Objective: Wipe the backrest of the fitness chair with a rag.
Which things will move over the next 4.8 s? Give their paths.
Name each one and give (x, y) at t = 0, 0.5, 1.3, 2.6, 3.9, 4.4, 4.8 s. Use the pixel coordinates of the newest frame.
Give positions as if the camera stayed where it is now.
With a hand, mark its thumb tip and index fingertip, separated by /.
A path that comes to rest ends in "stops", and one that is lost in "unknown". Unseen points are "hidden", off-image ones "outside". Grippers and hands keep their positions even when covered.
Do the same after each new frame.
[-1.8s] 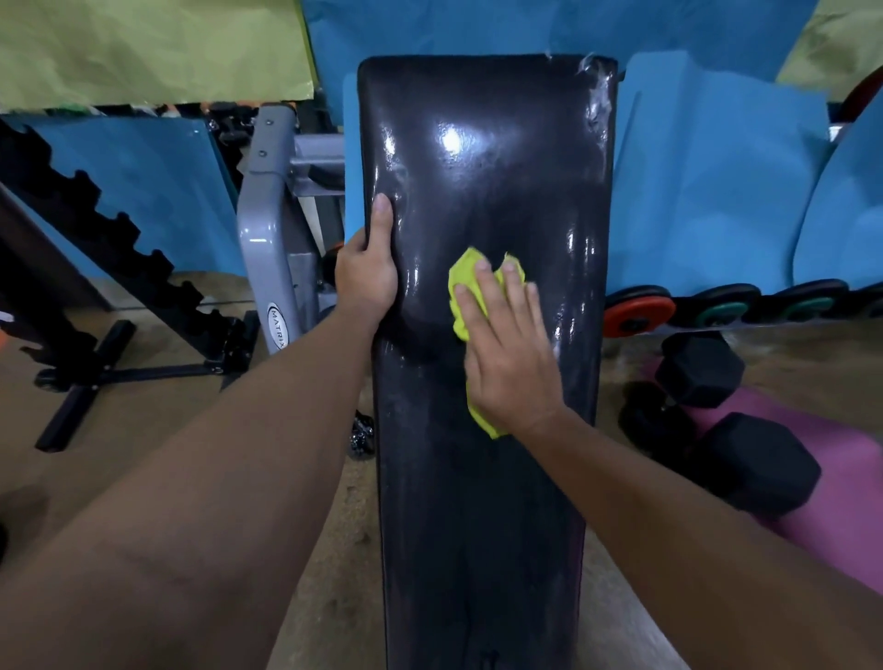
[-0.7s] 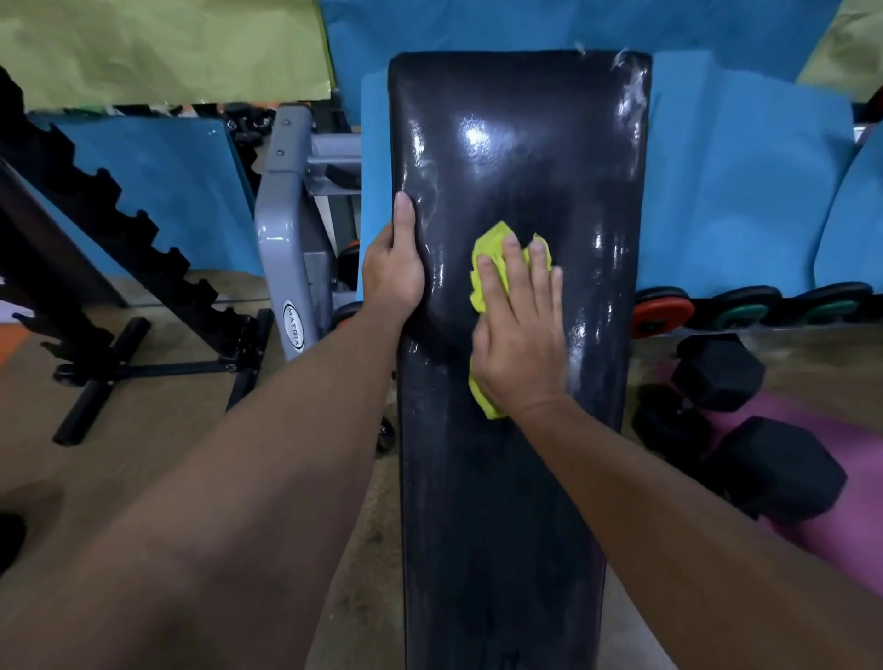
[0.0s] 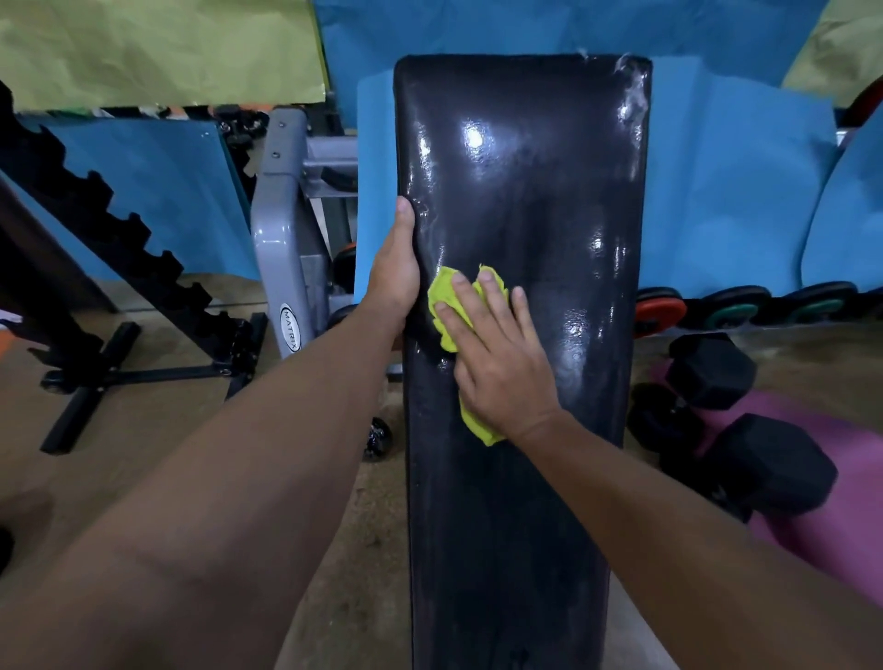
yellow-green rag: (458, 315) (444, 303) (454, 335) (489, 347) (525, 349) (553, 332) (568, 346)
left hand: (410, 191)/(430, 225) (411, 193)/(441, 231) (404, 197)/(429, 228) (405, 254)/(423, 276) (401, 257)/(432, 286) (401, 255)/(425, 285) (399, 257)/(415, 288)
right hand: (471, 345)/(451, 300) (453, 337)/(434, 294) (463, 365)/(446, 322) (494, 379)/(477, 349) (520, 378)/(512, 360) (547, 358)/(549, 307) (561, 371)/(566, 319)

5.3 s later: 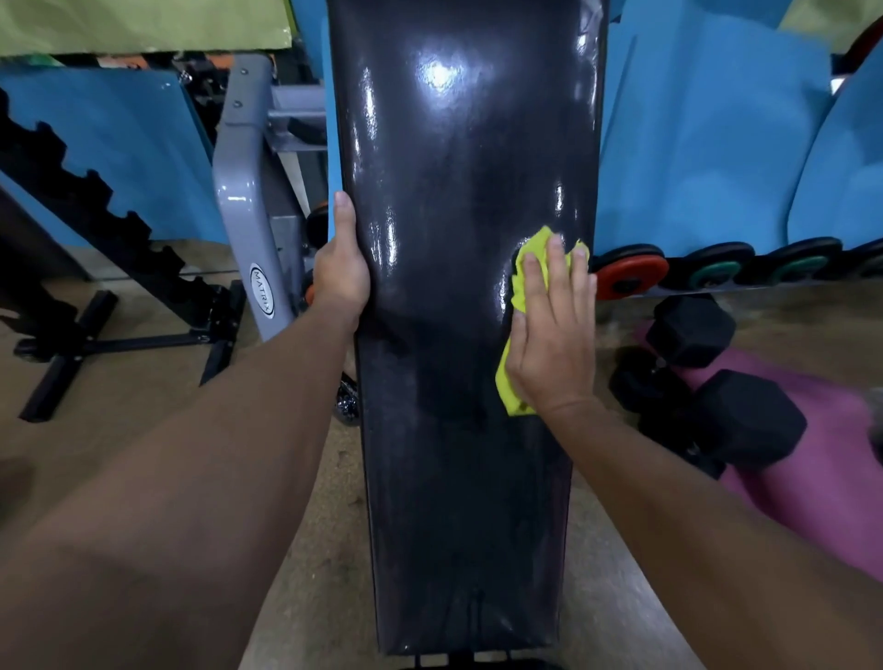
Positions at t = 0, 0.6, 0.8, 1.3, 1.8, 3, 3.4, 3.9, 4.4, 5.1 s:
yellow-green rag: (535, 278) (527, 268) (552, 278) (564, 279) (557, 278) (532, 319) (548, 331) (509, 325) (465, 330) (445, 334)
left hand: (334, 188)/(366, 235) (353, 210)/(375, 245) (347, 206)/(373, 250) (354, 209)/(384, 257) (350, 213)/(373, 245) (360, 251)/(389, 294) (353, 255)/(381, 285) (346, 256)/(377, 285) stops
right hand: (526, 306)/(536, 249) (518, 302)/(523, 246) (542, 306)/(556, 249) (563, 287)/(582, 239) (546, 297)/(564, 245) (520, 339)/(530, 286) (537, 350)/(556, 300) (499, 348)/(508, 295) (458, 356)/(460, 306) (446, 360)/(438, 314)

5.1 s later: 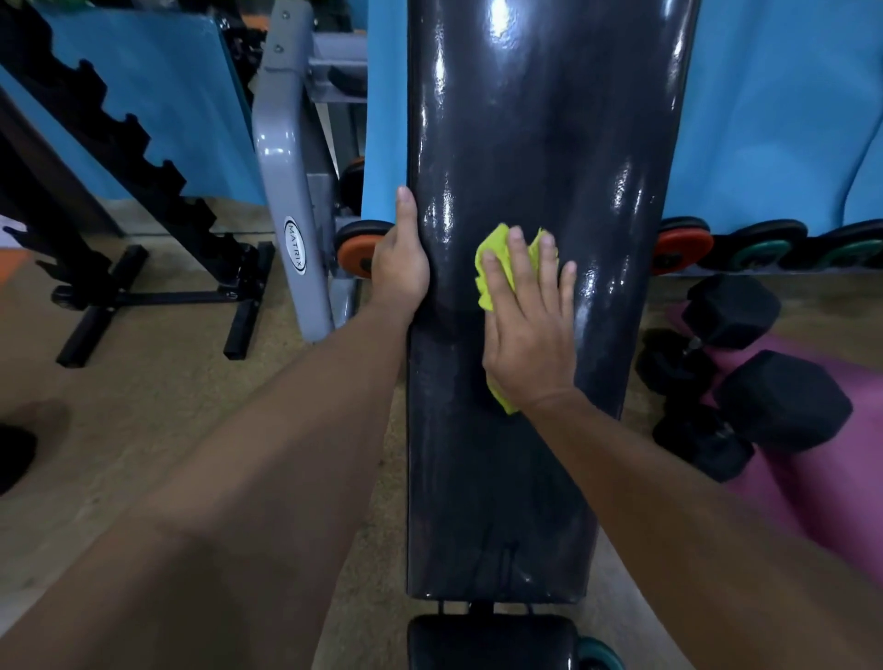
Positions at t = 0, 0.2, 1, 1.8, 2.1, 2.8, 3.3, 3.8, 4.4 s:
yellow-green rag: (502, 271) (466, 288) (447, 305) (475, 343) (452, 348) (516, 321) (510, 323) (506, 338) (562, 346)
left hand: (404, 188)/(424, 222) (403, 188)/(421, 223) (408, 180)/(437, 233) (414, 230)/(438, 255) (412, 231)/(437, 264) (409, 233)/(429, 270) (414, 231)/(438, 268) (413, 232)/(436, 272) (406, 233)/(423, 271)
right hand: (500, 299)/(496, 248) (468, 316)/(459, 265) (447, 332)/(432, 286) (477, 367)/(465, 322) (455, 375)/(441, 329) (512, 344)/(512, 296) (504, 347)/(502, 302) (503, 363)/(500, 314) (556, 370)/(559, 319)

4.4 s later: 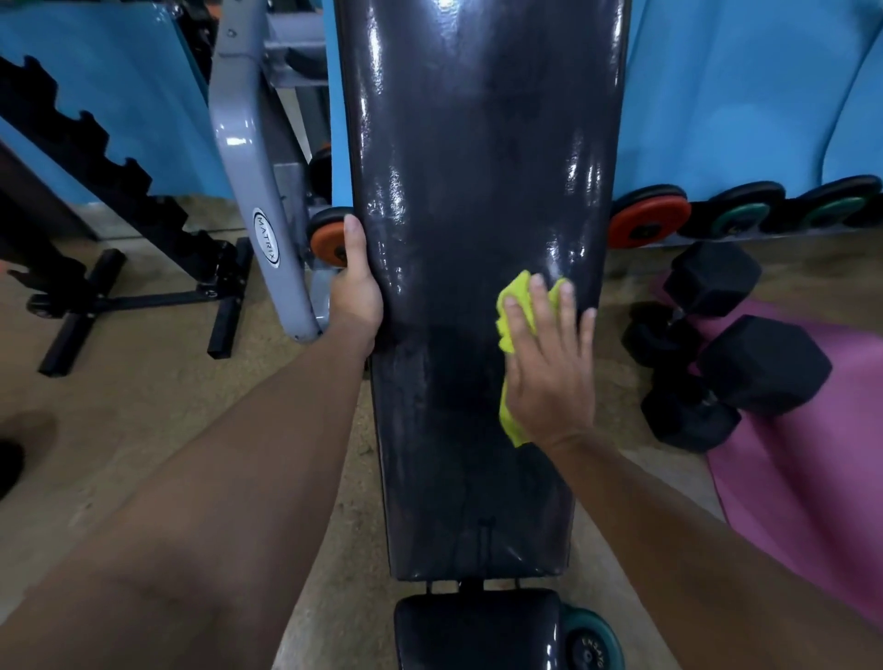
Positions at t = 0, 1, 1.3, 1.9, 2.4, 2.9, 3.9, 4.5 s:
yellow-green rag: (523, 318) (554, 340) (532, 354) (542, 347) (563, 362) (553, 355) (440, 379) (442, 401)
left hand: (350, 209)/(383, 251) (364, 254)/(385, 277) (366, 255)/(396, 278) (362, 275)/(392, 299) (364, 280)/(397, 308) (363, 280)/(403, 304) (353, 291)/(390, 300) (356, 295)/(399, 315)
right hand: (519, 343)/(518, 290) (549, 357)/(553, 313) (523, 375)/(524, 329) (529, 365)/(537, 319) (562, 367)/(574, 324) (536, 368)/(548, 324) (436, 409)/(426, 362) (439, 424)/(428, 382)

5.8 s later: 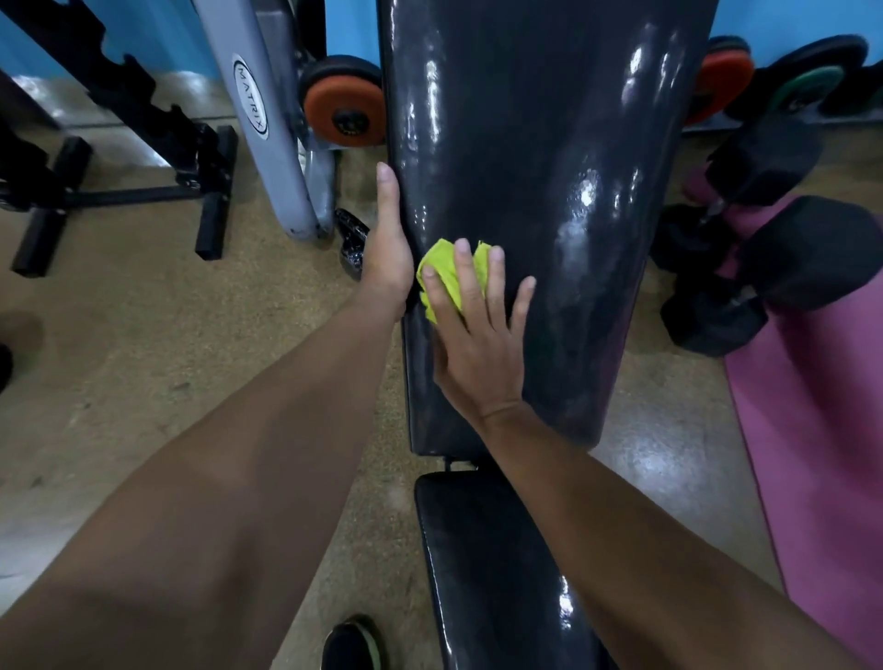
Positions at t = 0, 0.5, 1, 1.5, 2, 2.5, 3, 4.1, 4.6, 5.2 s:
yellow-green rag: (450, 280) (451, 298) (450, 315) (469, 323) (481, 323) (523, 326) (565, 318) (587, 322) (569, 346) (593, 371)
left hand: (390, 164)/(436, 188) (394, 171)/(431, 183) (396, 169)/(425, 179) (400, 182)/(429, 187) (403, 212)/(431, 221) (405, 216)/(431, 222) (396, 218)/(434, 224) (391, 258)/(434, 250) (407, 265)/(431, 258) (420, 292)/(431, 282)
right hand: (446, 311)/(438, 262) (453, 328)/(440, 282) (452, 339)/(441, 298) (468, 347)/(458, 304) (480, 339)/(474, 304) (510, 340)/(516, 300) (549, 332)/(560, 290) (568, 337)/(581, 293) (555, 363)/(560, 322) (582, 379)/(592, 340)

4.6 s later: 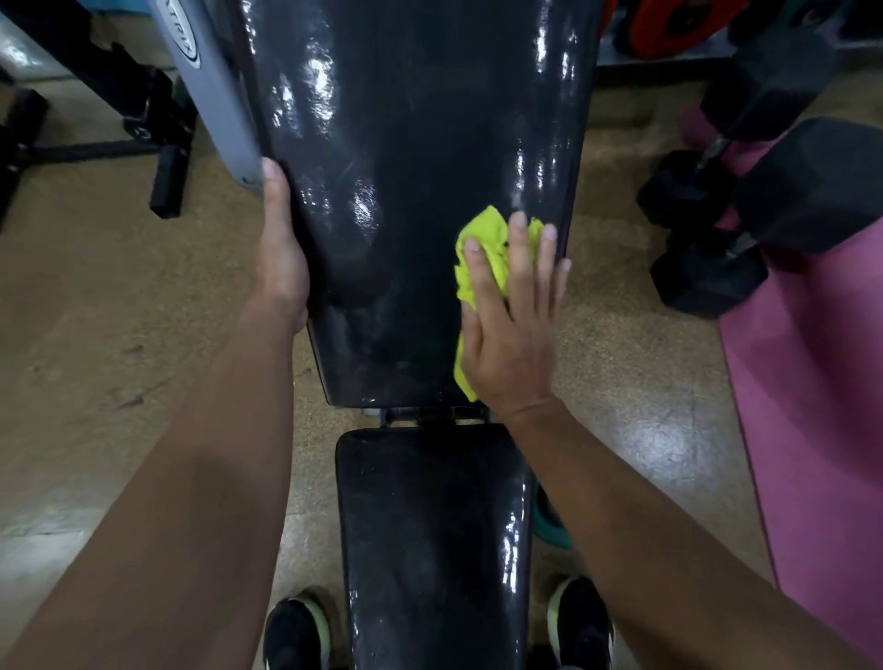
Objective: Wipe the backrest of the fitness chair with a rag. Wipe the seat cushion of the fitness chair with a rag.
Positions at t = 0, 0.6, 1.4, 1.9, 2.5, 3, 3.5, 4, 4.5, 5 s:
yellow-green rag: (491, 267) (523, 299) (514, 318) (495, 311) (376, 310) (339, 349) (343, 384) (361, 394) (484, 389) (525, 403)
left hand: (272, 155)/(328, 163) (291, 191)/(333, 195) (292, 213)/(339, 215) (280, 216)/(326, 215) (272, 210)/(331, 211) (280, 225)/(345, 233) (289, 249)/(353, 250) (286, 273)/(349, 269) (290, 288)/(341, 280) (294, 290)/(340, 289)
right hand: (475, 289)/(479, 236) (509, 308)/(523, 262) (496, 330)/(510, 281) (474, 326)/(486, 280) (365, 340)/(359, 295) (339, 371)/(317, 340) (364, 400)/(335, 376) (369, 413)/(345, 395) (490, 396)/(456, 370) (527, 392)/(565, 358)

